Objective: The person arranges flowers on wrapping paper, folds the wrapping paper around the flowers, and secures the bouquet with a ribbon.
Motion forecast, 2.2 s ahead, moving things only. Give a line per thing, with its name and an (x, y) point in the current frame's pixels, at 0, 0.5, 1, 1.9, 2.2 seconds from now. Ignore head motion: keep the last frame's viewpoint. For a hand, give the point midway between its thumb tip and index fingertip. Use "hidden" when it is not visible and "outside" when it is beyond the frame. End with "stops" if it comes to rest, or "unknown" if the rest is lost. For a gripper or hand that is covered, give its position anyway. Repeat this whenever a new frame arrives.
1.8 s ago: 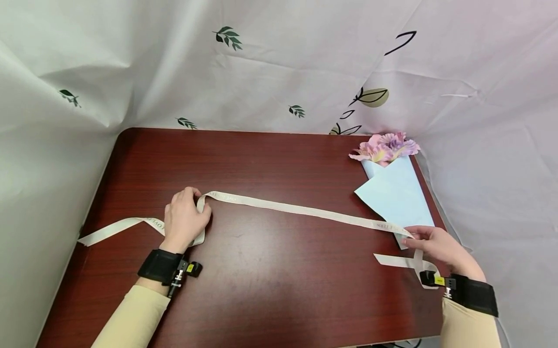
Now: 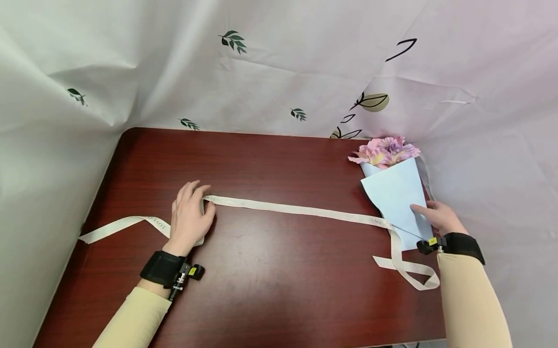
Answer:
flower bouquet wrapped in light blue paper: (398, 191) (395, 192) (395, 190) (413, 191) (406, 186)

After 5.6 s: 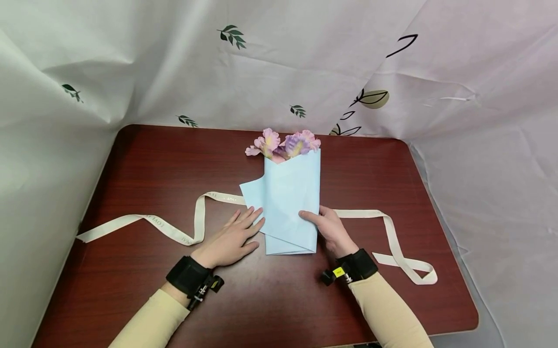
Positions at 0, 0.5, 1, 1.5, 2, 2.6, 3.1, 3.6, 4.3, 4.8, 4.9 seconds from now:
flower bouquet wrapped in light blue paper: (290, 193) (292, 193) (298, 184) (302, 181) (304, 177) (303, 176) (293, 186) (291, 194) stops
left hand: (262, 232) (262, 221) (254, 196) (261, 190) (275, 190) (278, 198) (276, 211) (273, 214) (266, 207) stops

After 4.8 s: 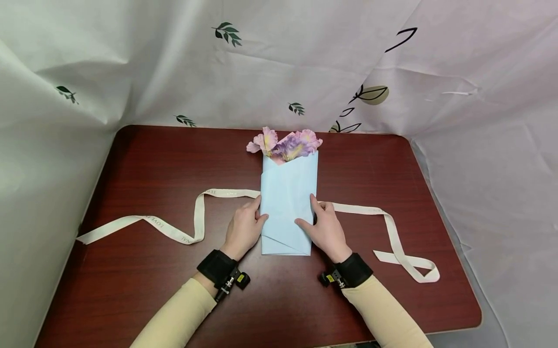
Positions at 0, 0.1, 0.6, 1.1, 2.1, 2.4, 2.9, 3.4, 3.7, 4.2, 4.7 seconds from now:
long cream ribbon: (338, 208) (338, 208) (338, 208) (338, 208) (338, 208) (338, 208) (332, 203) (337, 200) (345, 206) (328, 195) (319, 196)
left hand: (265, 206) (265, 206) (263, 207) (263, 213) (238, 201) (224, 203) (214, 194) (238, 174) (279, 181) (316, 196) (293, 195)
right hand: (306, 208) (306, 209) (306, 209) (305, 209) (350, 203) (378, 210) (384, 202) (369, 180) (337, 172) (290, 199) (289, 202)

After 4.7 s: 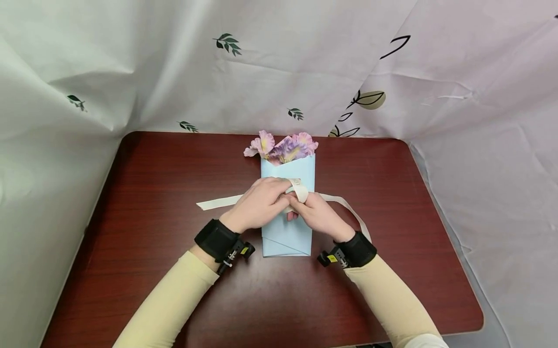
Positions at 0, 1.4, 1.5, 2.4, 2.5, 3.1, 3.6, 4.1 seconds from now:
long cream ribbon: (300, 191) (300, 184) (301, 184) (296, 183) (295, 185) (295, 192) (292, 195) (288, 199)
left hand: (291, 197) (294, 198) (293, 196) (297, 192) (295, 193) (290, 192) (291, 194) (278, 189)
right hand: (288, 204) (292, 188) (293, 187) (308, 174) (313, 175) (298, 203) (293, 208) (314, 210)

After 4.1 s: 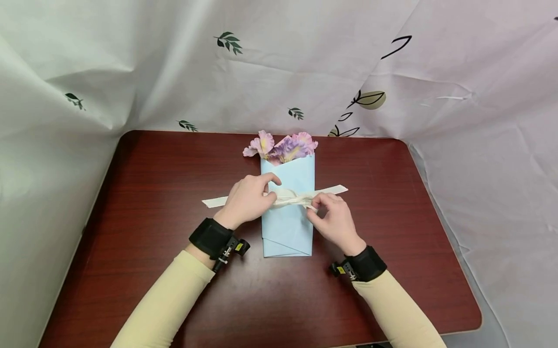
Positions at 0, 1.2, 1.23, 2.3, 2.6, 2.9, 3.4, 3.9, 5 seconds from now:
flower bouquet wrapped in light blue paper: (288, 195) (288, 195) (288, 195) (284, 201) (283, 200) (283, 200) (282, 198) (280, 196) (274, 196)
long cream ribbon: (292, 199) (286, 198) (285, 198) (286, 209) (286, 208) (286, 207) (285, 207) (283, 205) (277, 205)
left hand: (279, 189) (237, 187) (236, 188) (210, 208) (203, 209) (198, 208) (187, 206) (175, 201) (204, 186)
right hand: (315, 210) (349, 199) (351, 200) (366, 207) (367, 207) (371, 207) (376, 209) (383, 211) (343, 201)

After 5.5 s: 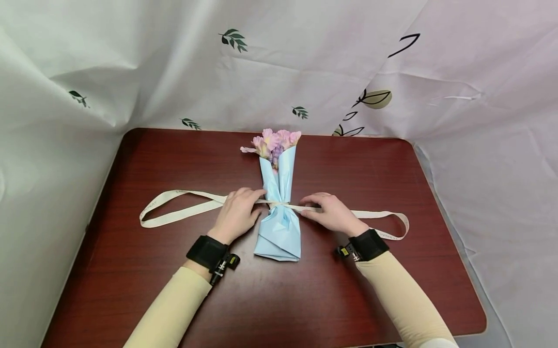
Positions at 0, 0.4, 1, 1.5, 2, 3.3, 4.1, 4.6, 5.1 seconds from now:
long cream ribbon: (279, 204) (279, 204) (279, 205) (279, 204) (276, 204) (280, 204) (284, 204) (289, 201) (291, 201)
left hand: (263, 201) (251, 200) (233, 205) (220, 196) (236, 183) (262, 180) (280, 191) (295, 203) (296, 202)
right hand: (303, 209) (306, 212) (309, 213) (310, 215) (310, 215) (323, 200) (313, 176) (287, 170) (264, 177)

